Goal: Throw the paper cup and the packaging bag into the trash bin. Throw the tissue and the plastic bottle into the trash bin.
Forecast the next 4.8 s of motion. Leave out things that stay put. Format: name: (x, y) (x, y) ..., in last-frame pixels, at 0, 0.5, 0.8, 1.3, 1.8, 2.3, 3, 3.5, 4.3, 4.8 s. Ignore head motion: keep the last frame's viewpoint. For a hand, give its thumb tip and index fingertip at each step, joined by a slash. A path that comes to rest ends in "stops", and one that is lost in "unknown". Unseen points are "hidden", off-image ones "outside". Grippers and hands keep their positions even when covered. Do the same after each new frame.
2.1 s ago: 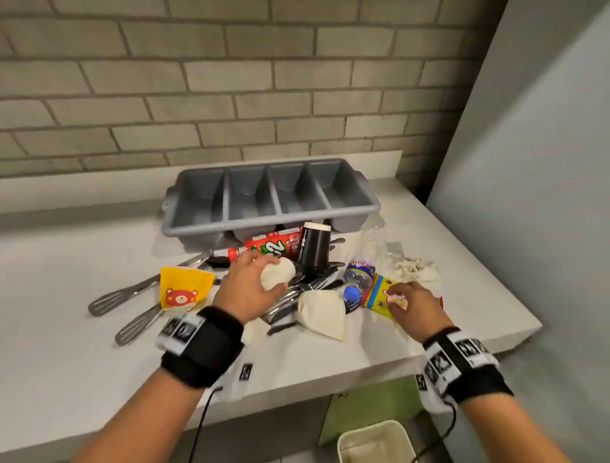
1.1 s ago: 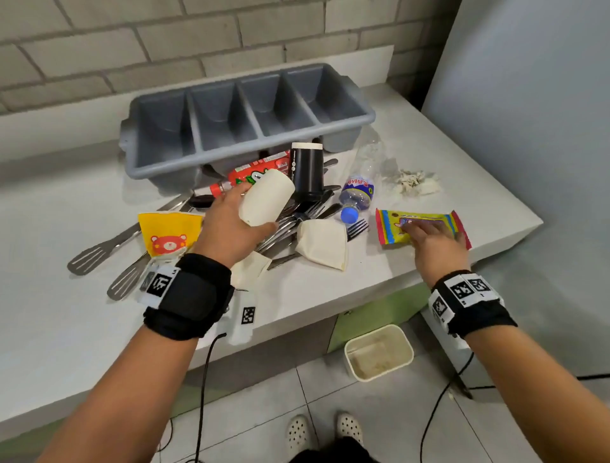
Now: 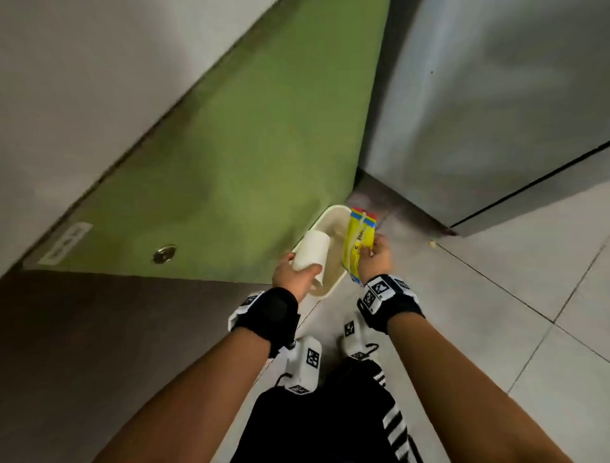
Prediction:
white paper cup: (312, 253) (318, 265) (318, 265) (318, 265) (318, 265) (318, 265) (318, 265) hidden hidden hidden
yellow snack packet with striped ends: (359, 243) (341, 259) stops
flat white paper tissue: hidden hidden hidden hidden hidden hidden hidden (308, 242) (321, 264) hidden
clear plastic bottle with blue cap: outside outside outside outside outside outside hidden (426, 209) (332, 244) (327, 258)
left hand: (318, 269)/(296, 256) (326, 262)/(311, 250) (340, 268)/(335, 255) unknown
right hand: (365, 247)/(367, 238) (352, 255)/(356, 253) (371, 260)/(369, 252) unknown

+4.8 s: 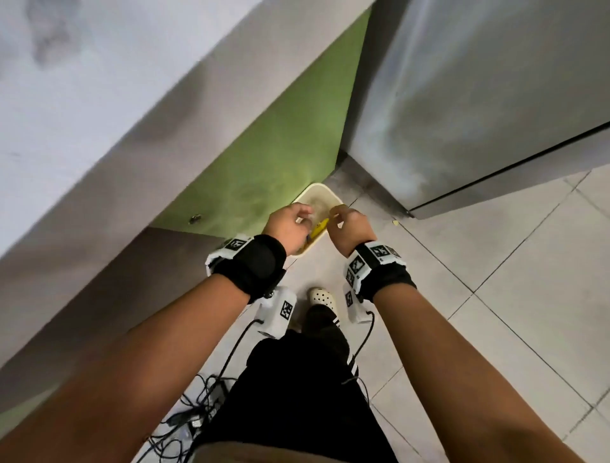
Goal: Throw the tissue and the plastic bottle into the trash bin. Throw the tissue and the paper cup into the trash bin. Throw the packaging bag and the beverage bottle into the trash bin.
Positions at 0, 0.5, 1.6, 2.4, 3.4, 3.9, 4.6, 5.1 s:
clear plastic bottle with blue cap: (305, 225) (299, 236) (299, 236) (299, 236) (299, 236) hidden hidden hidden
creased white paper tissue: outside outside outside outside (295, 227) (300, 230) stops
black paper cup: outside outside outside outside (325, 210) (313, 208) stops
left hand: (309, 219)/(312, 213) outside outside unknown
right hand: (331, 223)/(329, 215) (122, 41)/(112, 27) outside unknown

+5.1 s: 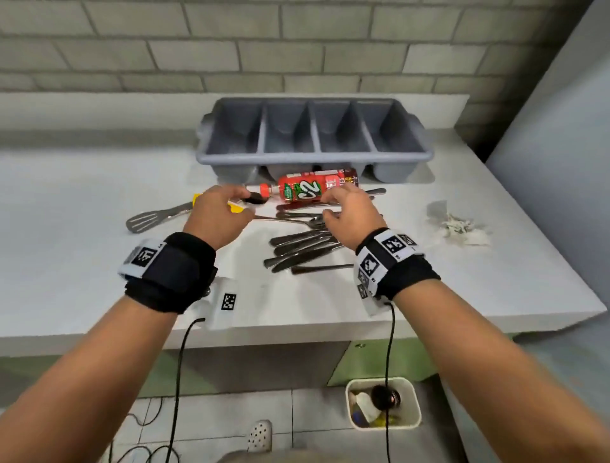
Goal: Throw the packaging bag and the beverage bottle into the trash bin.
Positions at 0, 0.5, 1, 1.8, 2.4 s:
yellow bag with red bear: (232, 205) (227, 211) (223, 210) (405, 290) (421, 397)
red C2 drink bottle: (311, 187) (312, 187) (313, 189) (498, 293) (474, 431)
left hand: (251, 208)/(252, 194) (226, 227)/(209, 191) (216, 217)/(209, 183) (395, 292)/(399, 250) (414, 396)/(425, 372)
right hand: (325, 210)/(321, 198) (316, 198)/(302, 166) (311, 194)/(301, 168) (485, 314)/(508, 288) (469, 423)/(488, 430)

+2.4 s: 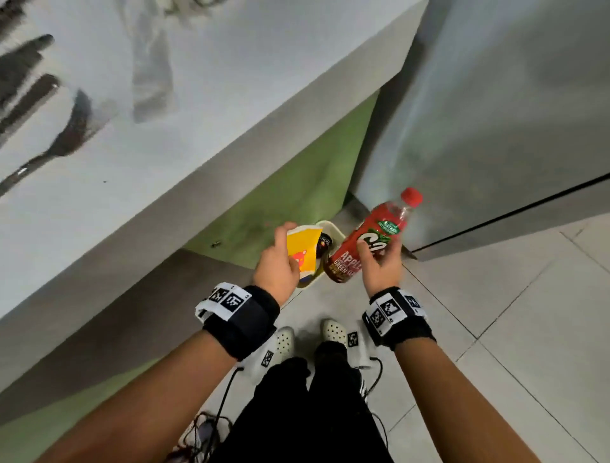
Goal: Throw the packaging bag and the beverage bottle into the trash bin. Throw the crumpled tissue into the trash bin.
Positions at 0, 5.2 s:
red C2 drink bottle: (372, 238) (321, 261)

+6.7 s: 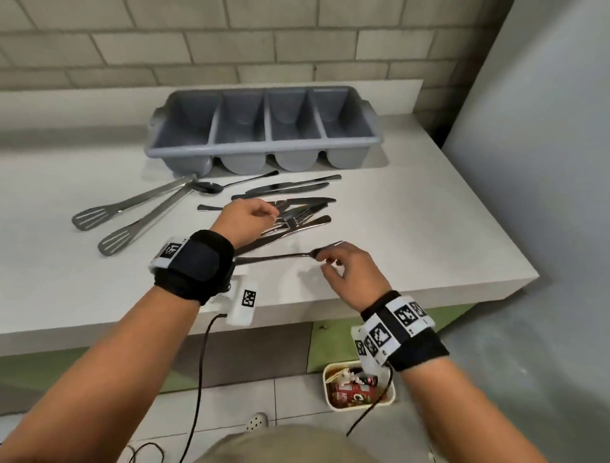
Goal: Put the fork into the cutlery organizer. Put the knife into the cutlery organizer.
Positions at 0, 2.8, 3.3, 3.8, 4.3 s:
metal fork: (288, 255) (194, 132) stops
metal fork: (278, 225) hidden (203, 132) stops
metal table knife: (291, 232) (291, 232) (274, 240) (277, 241) (288, 226)

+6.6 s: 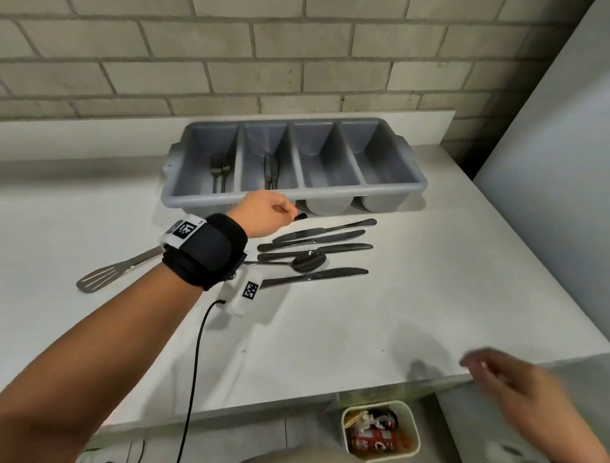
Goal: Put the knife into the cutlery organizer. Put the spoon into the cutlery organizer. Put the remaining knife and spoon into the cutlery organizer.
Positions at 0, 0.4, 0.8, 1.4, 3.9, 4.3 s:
metal table knife: (315, 277) (297, 275) (303, 276) (310, 262) (266, 174) (266, 174)
metal spoon: (289, 263) (289, 262) (290, 259) (291, 213) (318, 164) (318, 164)
metal table knife: (312, 241) (312, 241) (312, 241) (312, 241) (312, 241) (332, 245)

